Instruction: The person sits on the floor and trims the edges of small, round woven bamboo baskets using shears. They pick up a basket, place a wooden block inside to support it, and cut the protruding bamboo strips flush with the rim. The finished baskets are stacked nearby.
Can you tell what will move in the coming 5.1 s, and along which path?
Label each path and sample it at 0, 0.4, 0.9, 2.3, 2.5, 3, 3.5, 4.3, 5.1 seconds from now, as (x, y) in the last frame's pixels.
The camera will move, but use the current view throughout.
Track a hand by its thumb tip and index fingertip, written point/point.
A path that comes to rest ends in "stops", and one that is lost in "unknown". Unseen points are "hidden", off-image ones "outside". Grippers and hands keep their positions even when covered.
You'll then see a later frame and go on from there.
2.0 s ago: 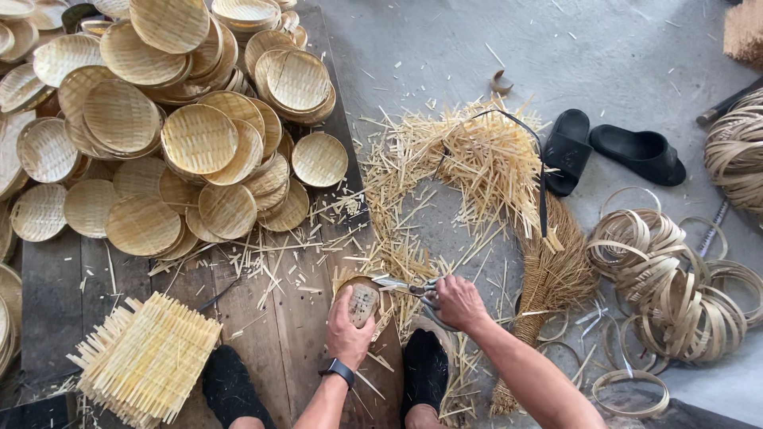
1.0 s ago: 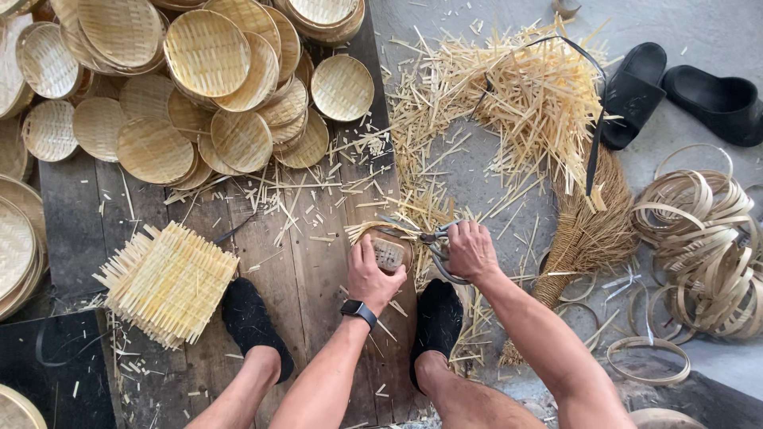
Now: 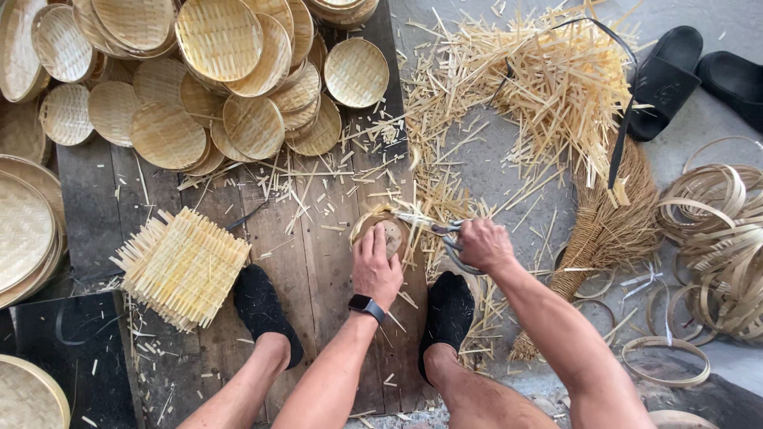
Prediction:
metal shears: (439, 229) (439, 229) (440, 228) (515, 200) stops
round wooden block with handle: (384, 237) (384, 240) (380, 241) (412, 319) (412, 319) (412, 319) (412, 319) (427, 293) (403, 257)
small round woven basket: (380, 240) (381, 241) (382, 242) (404, 276) (405, 273) (403, 253) (401, 251) (384, 252) outside
left hand: (397, 256)/(379, 222) (391, 259)/(390, 227) (402, 256)/(395, 234) (390, 241)/(387, 232) (390, 230)/(389, 225) (380, 251)/(390, 249) (383, 253)/(389, 248) (369, 215)/(374, 227) (387, 234)/(381, 224)
right hand: (458, 238)/(469, 231) (457, 235)/(468, 228) (457, 236)/(468, 226) (422, 250)/(419, 248) (425, 244)/(424, 245) (426, 246)/(432, 251) (425, 243)/(426, 250) (432, 262)/(433, 245) (431, 236)/(426, 234)

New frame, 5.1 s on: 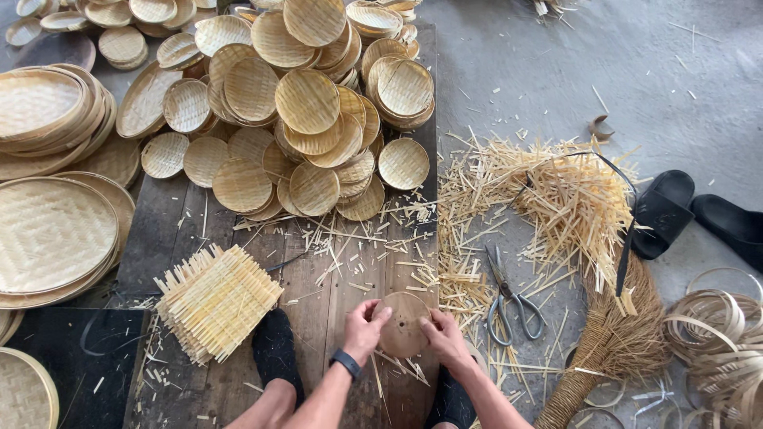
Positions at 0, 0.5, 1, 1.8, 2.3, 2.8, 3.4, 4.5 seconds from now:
round wooden block with handle: (403, 324) (400, 309) (400, 309) hidden hidden hidden hidden hidden
woven bamboo basket blank: (225, 302) (233, 289) (298, 299) (390, 313) (387, 302) (386, 301) (396, 310) (396, 310)
thin bamboo hoop: hidden hidden hidden (581, 428) (581, 428) (581, 428) outside (477, 383)
left hand: (387, 309)/(381, 301) (265, 306)/(247, 281) unknown
right hand: (427, 315)/(422, 315) (431, 320)/(425, 332) (444, 313)/(432, 319) (414, 316)/(416, 314) (413, 307)/(415, 298) (419, 310)/(423, 298) outside (466, 332)/(474, 324)

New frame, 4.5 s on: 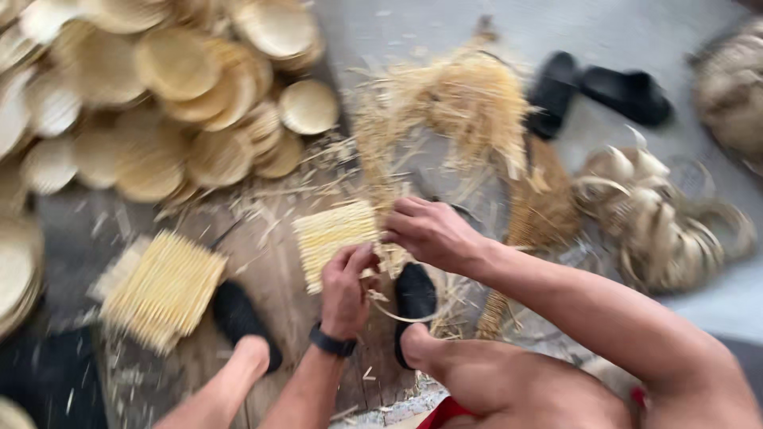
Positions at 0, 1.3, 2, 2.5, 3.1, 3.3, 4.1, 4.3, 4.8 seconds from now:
woven bamboo basket blank: (335, 242) (335, 242) (335, 242) (335, 242) (335, 242) (335, 242) (341, 243) (351, 243) (350, 241)
thin bamboo hoop: (405, 284) (322, 266) (331, 244) (346, 249) (343, 249) (342, 250) (344, 254) (349, 250) (348, 245)
left hand: (361, 242)/(373, 250) (292, 235)/(299, 250) (299, 242)/(300, 246) (318, 255)/(313, 254) (317, 258)/(309, 255) (317, 260)/(311, 254) (322, 243)/(319, 238) (342, 225)/(340, 218) (339, 218)/(339, 222)
right hand: (387, 242)/(392, 233) (345, 212)/(355, 232) (362, 232)/(365, 230) (371, 237)/(375, 231) (369, 236)/(371, 231) (367, 236)/(371, 229) (363, 247)/(366, 255) (351, 273)/(353, 290) (363, 228)/(372, 235)

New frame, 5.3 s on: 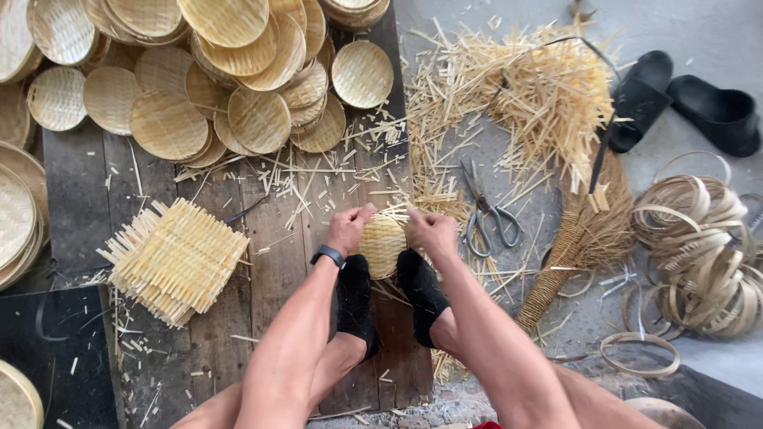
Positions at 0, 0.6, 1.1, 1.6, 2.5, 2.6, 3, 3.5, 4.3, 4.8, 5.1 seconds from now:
metal shears: (483, 206) (483, 206) (480, 238) (458, 277) (438, 243) (446, 237) (441, 243) (440, 244) stops
round wooden block with handle: hidden (376, 289) (376, 261) (383, 254) (383, 252) (384, 248) (389, 250) (393, 258) (377, 259) (381, 255) (386, 254)
woven bamboo basket blank: (383, 241) (374, 282) (371, 261) (377, 253) (380, 251) (379, 249) (383, 251) (384, 256) (374, 253) (380, 253) (380, 253)
left hand: (373, 212)/(371, 211) (381, 318)/(382, 311) (387, 272)/(372, 240) (398, 266)/(363, 235) (396, 268)/(376, 229) (394, 262)/(367, 230) (392, 265)/(382, 230) (378, 275)/(394, 248) (393, 275)/(373, 233) (391, 268)/(365, 235) (385, 273)/(379, 236)
right hand: (413, 210)/(418, 228) (494, 259)/(500, 257) (478, 266)/(486, 254) (451, 290)/(473, 273) (458, 248)/(468, 245) (463, 250)/(476, 244) (463, 251)/(470, 243) (452, 255)/(465, 243) stops

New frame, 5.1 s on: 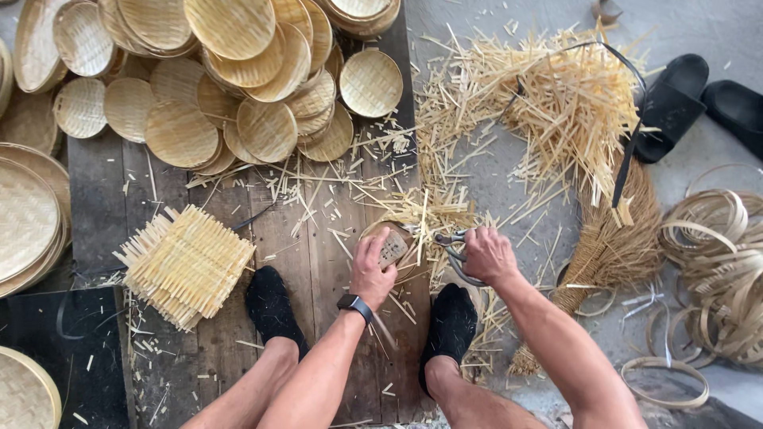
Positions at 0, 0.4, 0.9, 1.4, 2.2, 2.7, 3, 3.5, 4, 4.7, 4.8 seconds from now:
metal shears: (444, 240) (436, 243) (442, 241) (444, 247) (504, 216) stops
round wooden block with handle: (389, 247) (391, 249) (394, 255) (398, 261) (394, 264) (394, 264) (394, 264) (414, 268) (428, 276) (437, 274) (438, 274)
woven bamboo basket blank: (386, 245) (386, 249) (389, 254) (394, 258) (408, 263) (399, 261) (393, 263) (405, 253) (389, 258) (372, 194) (306, 106)
left hand: (391, 265)/(386, 229) (388, 270)/(395, 233) (399, 280)/(409, 251) (399, 285)/(414, 251) (396, 234)/(396, 234) (374, 267)/(383, 264) (373, 272)/(379, 269) (396, 247)/(395, 237) (351, 204)/(354, 204) (347, 199)/(345, 195) (320, 173)/(324, 165)
right hand: (465, 252)/(474, 240) (461, 254)/(469, 241) (466, 251)/(476, 240) (474, 261)/(480, 255) (429, 247)/(430, 246) (425, 263)/(426, 265) (418, 262)/(423, 267) (407, 271)/(414, 269) (446, 273)/(430, 274) (453, 274)/(437, 276) (452, 274)/(438, 276)

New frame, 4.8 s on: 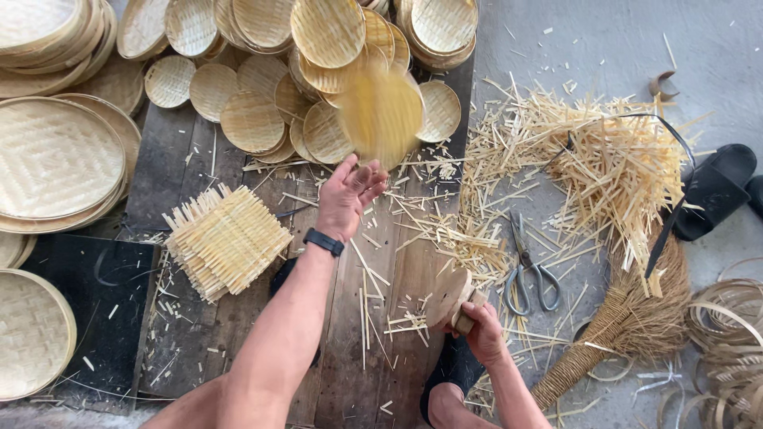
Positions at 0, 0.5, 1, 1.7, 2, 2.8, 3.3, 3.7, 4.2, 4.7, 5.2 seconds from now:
round wooden block with handle: (455, 302) (413, 283) (406, 275) hidden hidden hidden hidden hidden hidden hidden hidden
woven bamboo basket blank: (381, 116) (340, 39) stops
square woven bamboo mat: (234, 240) (234, 240) (230, 239) (380, 264) (391, 271) (407, 264) stops
tied bunch of bamboo hoops: outside outside outside outside outside outside outside outside (635, 410) (516, 325) (473, 338)
left hand: (367, 180)/(372, 173) (397, 270)/(395, 265) (267, 260)/(250, 241) (380, 299)/(385, 297) (363, 272)/(344, 257) (365, 261)/(360, 245) (315, 224)/(296, 207) (291, 214)/(276, 193) (335, 226)/(320, 206) (448, 267)/(453, 273) (437, 254)/(431, 257)
right hand: (469, 305)/(453, 304) (444, 277)/(432, 273) (441, 287)/(434, 282) (442, 274)/(434, 275) (430, 277)/(435, 271) (511, 314)/(515, 314) outside outside (595, 392)/(600, 392) (461, 351)/(475, 326) (453, 301)/(460, 289)

